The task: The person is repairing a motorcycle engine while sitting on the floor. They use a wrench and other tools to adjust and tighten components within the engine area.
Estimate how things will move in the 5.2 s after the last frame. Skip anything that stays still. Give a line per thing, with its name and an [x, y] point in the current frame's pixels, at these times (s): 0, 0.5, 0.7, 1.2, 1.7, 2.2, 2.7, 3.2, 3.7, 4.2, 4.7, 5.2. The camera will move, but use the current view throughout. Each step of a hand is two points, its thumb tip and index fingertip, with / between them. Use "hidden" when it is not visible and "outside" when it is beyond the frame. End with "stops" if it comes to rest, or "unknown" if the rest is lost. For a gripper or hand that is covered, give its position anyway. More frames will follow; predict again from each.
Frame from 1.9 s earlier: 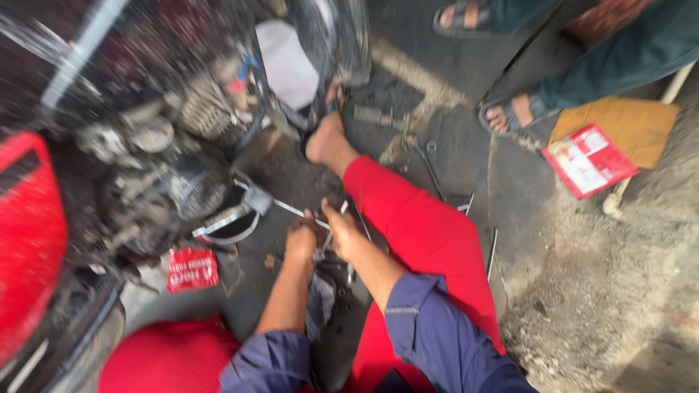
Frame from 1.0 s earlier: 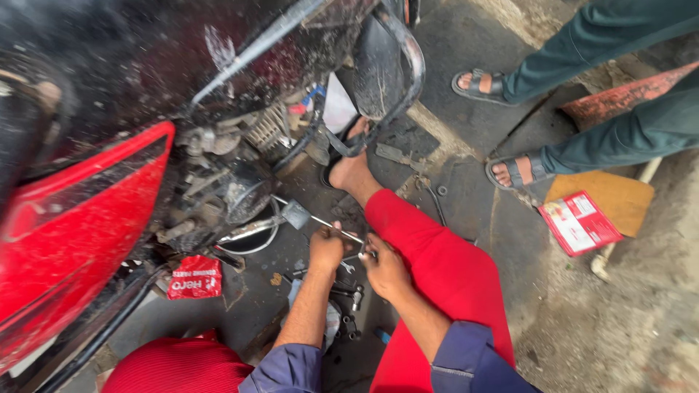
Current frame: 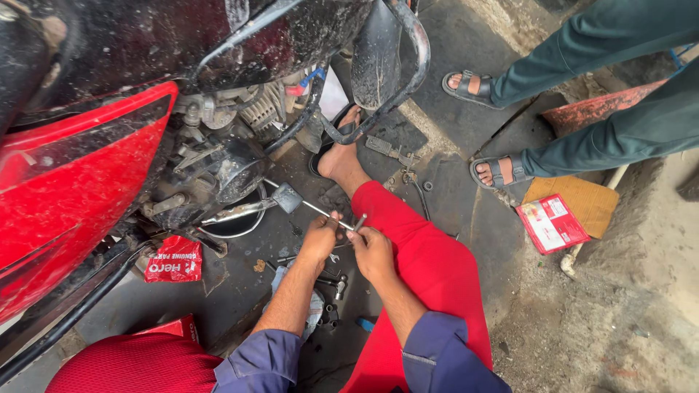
long steel T-handle socket wrench: [319, 211] [321, 207] [318, 203] [311, 208] [311, 213] [309, 215] stops
left hand: [340, 204]/[348, 214] [339, 196]/[346, 207] [337, 195]/[346, 207] [331, 206]/[337, 216] [324, 207]/[330, 218] [315, 208]/[325, 220] [313, 213]/[321, 223] [316, 214]/[325, 224] [312, 212]/[322, 224] [311, 208]/[321, 220] stops
right hand: [350, 234]/[350, 230] [348, 217]/[352, 224] [357, 209]/[353, 227] [353, 225]/[349, 236] [369, 260]/[352, 227] [360, 251]/[342, 225] [335, 244]/[335, 225] [340, 238]/[344, 232] [338, 234]/[332, 250] [345, 238]/[350, 226] [335, 246]/[337, 244] [335, 237]/[336, 245]

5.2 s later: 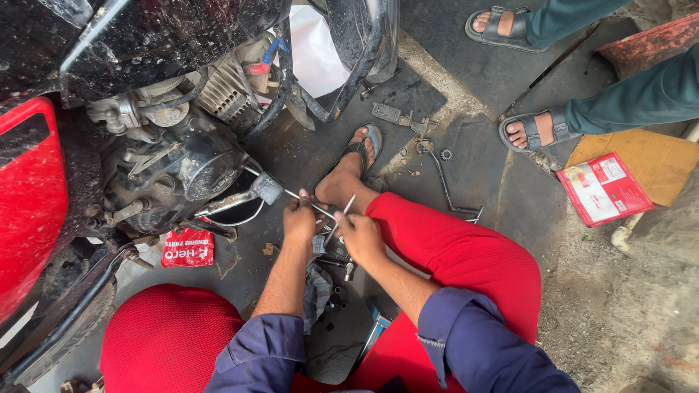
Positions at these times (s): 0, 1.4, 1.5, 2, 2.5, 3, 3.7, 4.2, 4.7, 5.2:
long steel T-handle socket wrench: [300, 199] [301, 197] [300, 197] [301, 199] [299, 202] [293, 198] [300, 183] [292, 180] [285, 182] [283, 180]
left hand: [305, 188]/[318, 199] [302, 185]/[317, 197] [301, 185]/[316, 197] [295, 184]/[309, 195] [293, 188]/[306, 196] [307, 196]/[331, 198] [303, 179]/[307, 170] [299, 185]/[313, 181] [299, 188]/[319, 189] [310, 194]/[311, 196]
right hand: [336, 218]/[339, 226] [338, 228]/[366, 193] [340, 225]/[355, 210] [339, 221]/[336, 228] [331, 235]/[333, 222] [320, 210]/[313, 209] [331, 211]/[328, 206] [326, 207]/[321, 194] [314, 218]/[316, 206] [320, 223]/[315, 201]

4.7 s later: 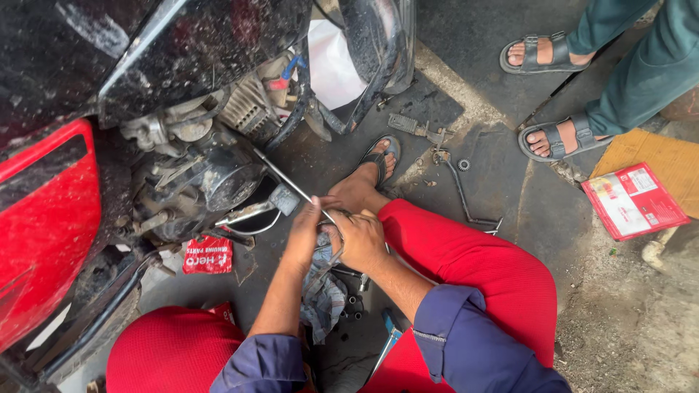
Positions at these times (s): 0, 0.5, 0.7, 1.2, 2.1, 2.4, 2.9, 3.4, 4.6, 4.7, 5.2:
long steel T-handle socket wrench: [303, 193] [301, 191] [306, 186] [290, 195] [284, 187] [283, 184] [258, 207] [262, 205] [261, 205] [262, 205] [255, 223]
left hand: [316, 199]/[335, 200] [326, 205]/[327, 207] [334, 236]/[324, 202] [367, 280]/[363, 227] [365, 242]/[363, 232] [360, 229]/[361, 226] [333, 267]/[343, 256] [338, 244]/[331, 237] [326, 267]/[336, 240] [326, 266]/[338, 242] [311, 295]/[323, 275]
right hand: [331, 229]/[332, 217] [336, 234]/[331, 212] [338, 222]/[335, 212] [322, 239]/[325, 213] [309, 245]/[310, 211] [309, 251]/[310, 222] [297, 259]/[295, 233] [300, 216]/[301, 197] [302, 251]/[296, 221] [301, 248]/[296, 220] [301, 190]/[305, 174]

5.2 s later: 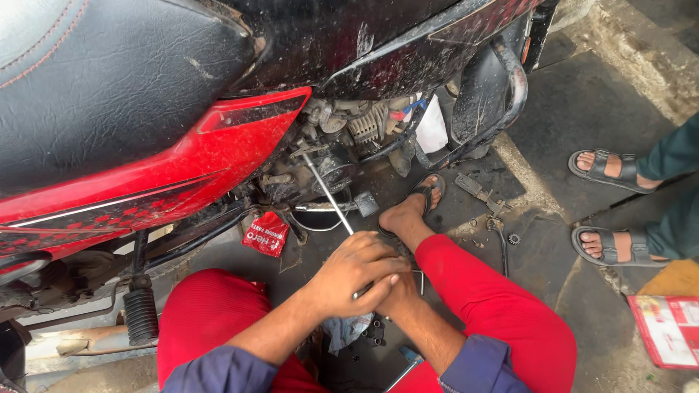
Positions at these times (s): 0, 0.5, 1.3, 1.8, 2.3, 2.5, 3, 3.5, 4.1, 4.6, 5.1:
long steel T-handle socket wrench: [341, 216] [337, 216] [340, 221] [347, 225] [317, 237] [307, 244] [328, 238] [334, 244] [311, 248] [305, 246] [303, 244]
left hand: [390, 279]/[402, 267] [363, 313]/[384, 270] [370, 286]/[382, 273] [392, 292]/[382, 280] [303, 306]/[306, 268] [310, 350]/[325, 288] [377, 286]/[365, 284] [408, 293]/[399, 291] [368, 334]/[362, 322] [329, 274]/[312, 275] [333, 272]/[312, 285]
right hand: [374, 209]/[381, 197] [362, 276]/[368, 265] [380, 205]/[388, 195] [376, 205]/[384, 191] [335, 289]/[336, 252] [336, 310]/[325, 277] [363, 227]/[368, 210] [363, 208]/[369, 201] [368, 199]/[375, 203] [315, 263]/[324, 275] [305, 274]/[324, 279]

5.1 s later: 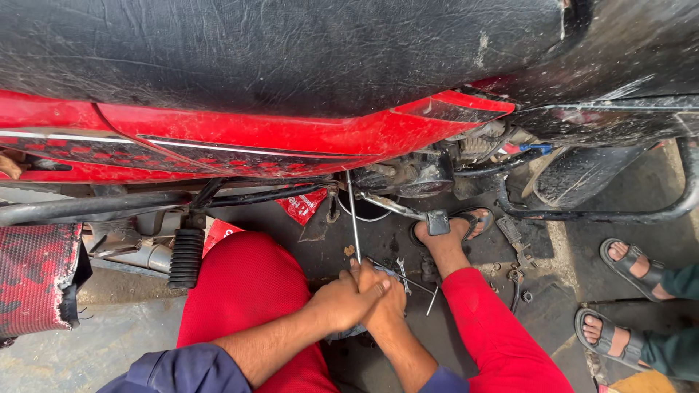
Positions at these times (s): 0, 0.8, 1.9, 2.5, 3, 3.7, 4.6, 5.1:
long steel T-handle socket wrench: [356, 235] [351, 230] [352, 239] [350, 247] [350, 247] [360, 245] [359, 249] [357, 242]
left hand: [386, 281]/[346, 277] [386, 284]/[352, 276] [313, 258]/[326, 266] [311, 257]/[342, 250] [332, 256]/[345, 248] [346, 205]/[343, 188] [352, 208]/[355, 185] [351, 206]/[346, 183]
right hand: [349, 266]/[361, 276] [351, 258]/[351, 269] [352, 263]/[355, 268] [352, 262]/[351, 276] [350, 261]/[346, 267] [363, 269]/[359, 281] [365, 271]/[359, 285] [361, 266]/[363, 276]

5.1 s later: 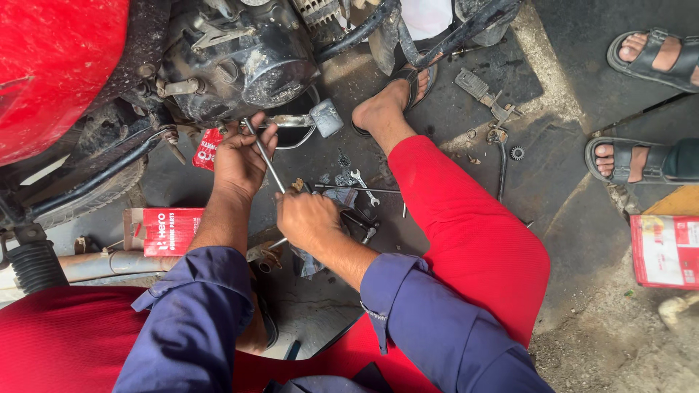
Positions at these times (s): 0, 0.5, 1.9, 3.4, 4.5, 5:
long steel T-handle socket wrench: [273, 174] [275, 173] [287, 167] [292, 162] [288, 153] [277, 158]
left hand: [247, 137]/[240, 114] [278, 189]/[300, 187] [267, 131]/[260, 98] [296, 177]/[318, 173] [264, 108]/[281, 92] [264, 114]/[278, 101]
right hand: [280, 197]/[294, 206] [287, 199]/[297, 208] [298, 191]/[302, 210] [292, 186]/[303, 195] [297, 169]/[296, 191] [285, 177]/[280, 197]

